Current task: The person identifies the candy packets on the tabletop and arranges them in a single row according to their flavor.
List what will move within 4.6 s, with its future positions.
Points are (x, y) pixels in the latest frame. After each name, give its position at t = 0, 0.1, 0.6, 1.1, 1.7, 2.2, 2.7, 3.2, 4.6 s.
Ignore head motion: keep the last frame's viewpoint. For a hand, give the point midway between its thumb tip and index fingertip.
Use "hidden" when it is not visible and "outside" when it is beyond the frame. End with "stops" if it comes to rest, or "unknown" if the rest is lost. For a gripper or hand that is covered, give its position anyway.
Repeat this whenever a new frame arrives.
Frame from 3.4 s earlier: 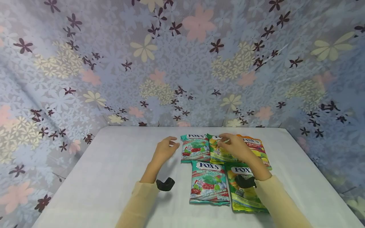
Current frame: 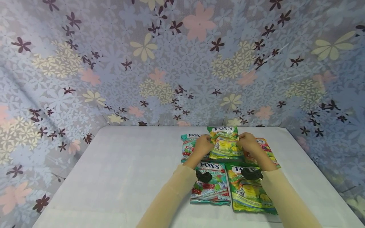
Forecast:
green Fox's Spring Tea candy packet: (225, 143) (225, 143) (220, 144) (217, 146) (210, 148) (203, 148) (193, 149) (174, 146) (143, 148)
left hand: (215, 140) (216, 140) (212, 142) (208, 143) (201, 145) (194, 146) (185, 147) (167, 144) (135, 146)
right hand: (241, 141) (240, 140) (237, 140) (234, 142) (228, 143) (221, 144) (211, 144) (191, 142) (159, 147)

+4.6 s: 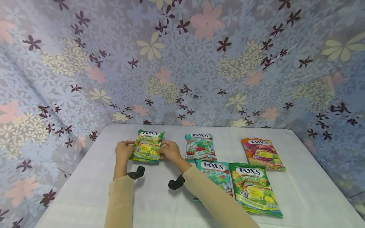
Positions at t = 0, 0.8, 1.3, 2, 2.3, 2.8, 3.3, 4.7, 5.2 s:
left hand: (140, 144) (138, 146) (137, 145) (179, 144) (194, 148) (216, 154) (234, 169) (241, 186) (242, 181)
right hand: (163, 146) (163, 148) (163, 150) (178, 148) (192, 152) (214, 159) (235, 163) (271, 182) (270, 183)

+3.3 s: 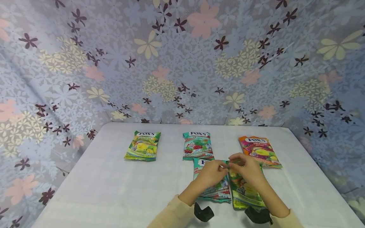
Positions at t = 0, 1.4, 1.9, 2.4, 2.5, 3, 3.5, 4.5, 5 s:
green Fox's Spring Tea candy packet: (248, 187) (250, 187) (252, 186) (251, 185) (251, 185) (248, 181) (240, 178) (221, 169) (210, 163)
left hand: (231, 167) (238, 183) (239, 178) (238, 176) (237, 175) (235, 172) (228, 169) (210, 159) (201, 154)
right hand: (232, 161) (267, 179) (266, 180) (269, 178) (268, 177) (266, 174) (258, 171) (239, 162) (228, 156)

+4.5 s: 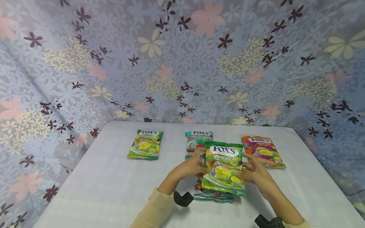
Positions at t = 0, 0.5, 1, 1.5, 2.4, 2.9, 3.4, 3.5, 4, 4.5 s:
green Fox's Spring Tea candy packet: (224, 168) (213, 163) (201, 156) (192, 151) (175, 145) (172, 145) stops
left hand: (213, 158) (203, 153) (193, 148) (184, 144) (168, 141) (164, 141) (163, 143) stops
right hand: (242, 161) (230, 156) (219, 150) (209, 144) (192, 139) (186, 139) stops

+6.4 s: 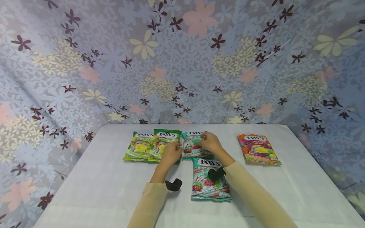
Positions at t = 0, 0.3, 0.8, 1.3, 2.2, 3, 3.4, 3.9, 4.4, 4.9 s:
left hand: (185, 145) (190, 145) (191, 144) (192, 136) (191, 141) (192, 143) (192, 143) (192, 146) (187, 144) (184, 146)
right hand: (203, 139) (210, 139) (212, 141) (214, 135) (217, 139) (220, 141) (219, 140) (218, 143) (209, 141) (207, 142)

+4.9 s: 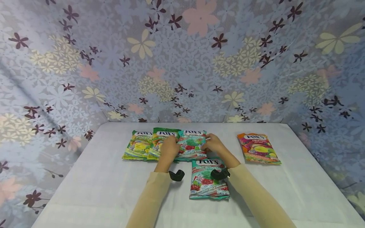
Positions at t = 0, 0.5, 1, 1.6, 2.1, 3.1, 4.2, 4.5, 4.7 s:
teal Fox's Mint Blossom candy packet: (209, 179) (209, 179) (209, 179) (209, 179) (209, 179) (211, 182) (211, 174) stops
left hand: (184, 145) (183, 143) (182, 141) (190, 151) (198, 166) (201, 170) (201, 162) stops
right hand: (206, 142) (206, 142) (207, 143) (213, 147) (227, 155) (229, 170) (229, 162) (229, 160) (230, 159)

